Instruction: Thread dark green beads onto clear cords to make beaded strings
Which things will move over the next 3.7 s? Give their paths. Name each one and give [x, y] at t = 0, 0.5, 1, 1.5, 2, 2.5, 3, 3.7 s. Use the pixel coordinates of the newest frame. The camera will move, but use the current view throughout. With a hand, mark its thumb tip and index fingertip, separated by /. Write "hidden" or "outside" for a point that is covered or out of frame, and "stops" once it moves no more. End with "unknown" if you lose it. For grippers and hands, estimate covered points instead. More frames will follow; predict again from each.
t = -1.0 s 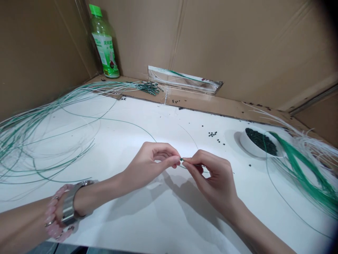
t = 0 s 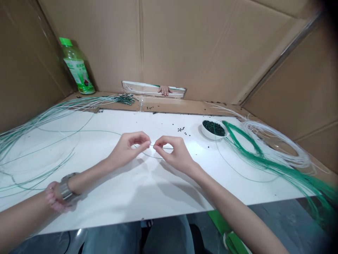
thin green cord: [148, 155] [146, 151] [151, 153] [150, 155] [131, 139] stops
dark green bead: hidden hidden hidden [161, 139] [159, 145] [158, 148] stops
left hand: [152, 145]/[151, 149] [170, 124]/[171, 122] [175, 123]/[176, 126] [162, 138]/[160, 138] [158, 145]/[158, 145] [158, 147]/[157, 148] stops
right hand: [157, 148]/[155, 152] [159, 155]/[159, 157] [159, 155]/[158, 157] [166, 141]/[166, 144] [163, 148]/[162, 150] [161, 150]/[160, 151] stops

